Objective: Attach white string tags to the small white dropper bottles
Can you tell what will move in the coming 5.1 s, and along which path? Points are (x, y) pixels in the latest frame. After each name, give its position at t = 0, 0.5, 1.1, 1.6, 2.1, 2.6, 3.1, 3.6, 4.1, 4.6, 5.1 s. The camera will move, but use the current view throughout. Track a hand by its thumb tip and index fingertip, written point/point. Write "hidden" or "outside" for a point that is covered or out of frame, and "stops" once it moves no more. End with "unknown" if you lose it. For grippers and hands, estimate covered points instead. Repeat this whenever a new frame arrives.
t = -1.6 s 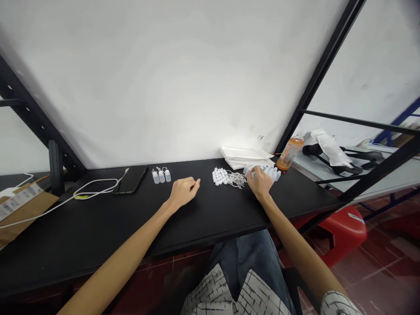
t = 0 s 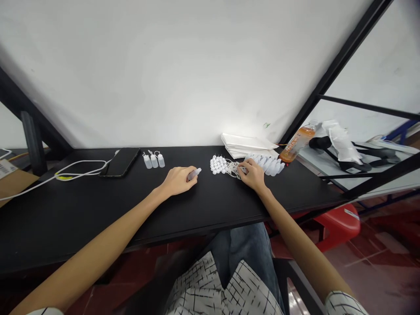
white string tag: hidden hidden (233, 162) (205, 168) (203, 168) (203, 170) (206, 176) (206, 179) (199, 185) (200, 187) (203, 179)
left hand: (194, 177)/(195, 175) (195, 178)/(195, 177) (200, 177)/(200, 175) (199, 175)/(201, 171) (199, 173)/(201, 169) (199, 174)/(203, 166) (200, 175)/(203, 169) (201, 175)/(202, 174) (197, 172)/(201, 178) (195, 173)/(198, 183) (200, 172)/(203, 166)
right hand: (239, 167)/(238, 167) (241, 165)/(240, 167) (232, 159)/(233, 162) (206, 166)/(208, 168) (204, 167)/(207, 169) (203, 170)/(204, 169) (201, 174)/(204, 171) (201, 172)/(203, 173) (198, 178)/(200, 178) (196, 178)/(199, 179) (201, 172)/(203, 170)

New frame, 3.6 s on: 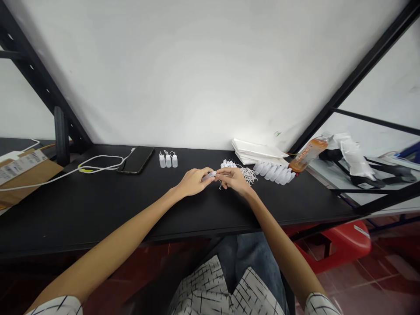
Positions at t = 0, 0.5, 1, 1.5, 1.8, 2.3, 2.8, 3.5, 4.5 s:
white string tag: (219, 182) (212, 187) (213, 189) (216, 182) (215, 181) stops
left hand: (214, 178)/(214, 176) (210, 174)/(213, 181) (209, 175)/(209, 185) (213, 175)/(215, 169) (211, 176)/(213, 178) (208, 177)/(213, 173) stops

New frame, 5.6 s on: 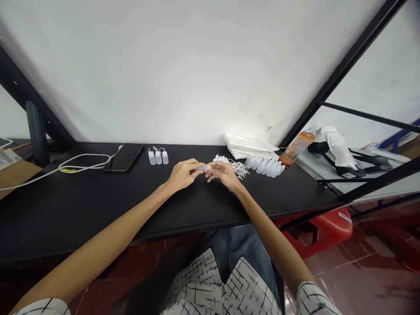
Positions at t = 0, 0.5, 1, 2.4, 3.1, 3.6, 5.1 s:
small white dropper bottle: (203, 169) (203, 170) (203, 170) (196, 171) (197, 175) stops
left hand: (203, 170)/(207, 167) (202, 168)/(209, 166) (203, 172)/(206, 168) (202, 172)/(200, 169) stops
right hand: (208, 170)/(206, 168) (209, 170)/(208, 168) (209, 166)/(207, 166) (220, 167)/(219, 170) (209, 177)/(211, 179) (206, 178)/(206, 174) (203, 172)/(205, 181)

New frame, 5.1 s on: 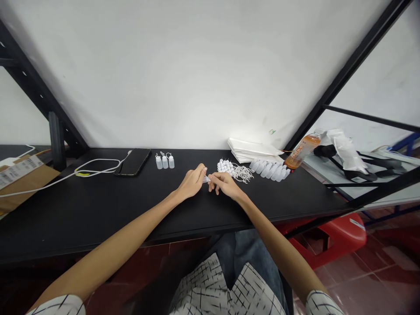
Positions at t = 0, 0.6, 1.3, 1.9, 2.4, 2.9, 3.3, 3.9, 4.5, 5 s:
white string tag: hidden hidden hidden hidden hidden hidden (211, 178) (210, 177) (211, 169) (211, 169)
left hand: (206, 169)/(204, 176) (207, 168)/(204, 176) (209, 171)/(206, 177) (207, 170)/(207, 175) (207, 173)/(207, 177) (208, 173)/(207, 179) (206, 171)/(204, 178) (208, 177)/(207, 182) (213, 172)/(211, 178) (213, 173)/(210, 178)
right hand: (208, 176)/(209, 184) (210, 172)/(211, 184) (209, 175)/(214, 188) (210, 174)/(213, 184) (208, 177)/(213, 185) (207, 178)/(212, 187) (212, 171)/(211, 177) (211, 176)/(212, 176) (215, 171)/(214, 171) (215, 172)/(214, 172)

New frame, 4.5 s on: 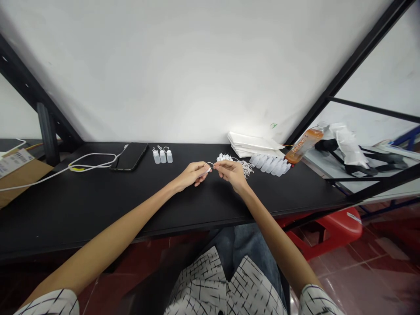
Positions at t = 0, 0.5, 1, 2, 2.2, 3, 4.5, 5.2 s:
small white dropper bottle: (205, 172) (205, 172) (206, 172) (203, 168) (196, 164) (174, 157) stops
white string tag: (211, 164) (211, 164) (210, 164) (208, 162) (202, 154) (174, 148) stops
white dropper cap: (210, 170) (210, 170) (209, 171) (207, 167) (201, 159) (175, 153) stops
left hand: (213, 166)/(211, 173) (212, 167)/(209, 173) (212, 168)/(209, 174) (211, 169)/(209, 172) (201, 160)/(198, 164) (151, 128)/(163, 144) (203, 167)/(196, 179) (204, 168)/(195, 180)
right hand: (215, 166)/(214, 166) (215, 167)/(213, 167) (213, 168)/(212, 169) (211, 165)/(211, 166) (205, 154)/(206, 156) (177, 149)/(175, 150) (262, 159)/(261, 156) (255, 160)/(255, 161)

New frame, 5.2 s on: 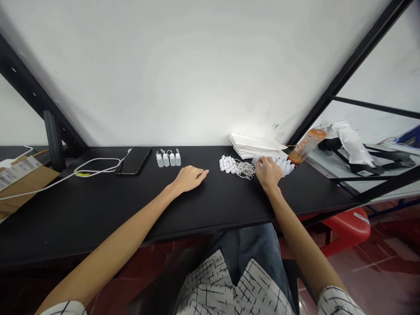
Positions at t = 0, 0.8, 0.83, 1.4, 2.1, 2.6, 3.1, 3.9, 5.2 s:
small white dropper bottle: (257, 162) (207, 168) (208, 168) (203, 168) (204, 169) (205, 170) (205, 171) (205, 173) (208, 176)
white string tag: hidden hidden hidden hidden hidden (243, 162) (241, 163) (244, 160) (217, 171)
left hand: (207, 171)/(198, 183) (209, 170)/(207, 170) (209, 170)/(206, 170) (204, 172)/(205, 167) (207, 171)/(205, 172) (208, 173)/(205, 173) (208, 173)/(206, 173) (209, 174)/(205, 175) (211, 178)/(207, 181)
right hand: (258, 162)/(258, 162) (213, 166)/(207, 162) (215, 165)/(209, 160) (245, 172)/(244, 173) (237, 161)/(235, 163) (247, 159)/(243, 162) (244, 157)/(241, 158) (248, 157)/(244, 154) (222, 169)/(219, 169)

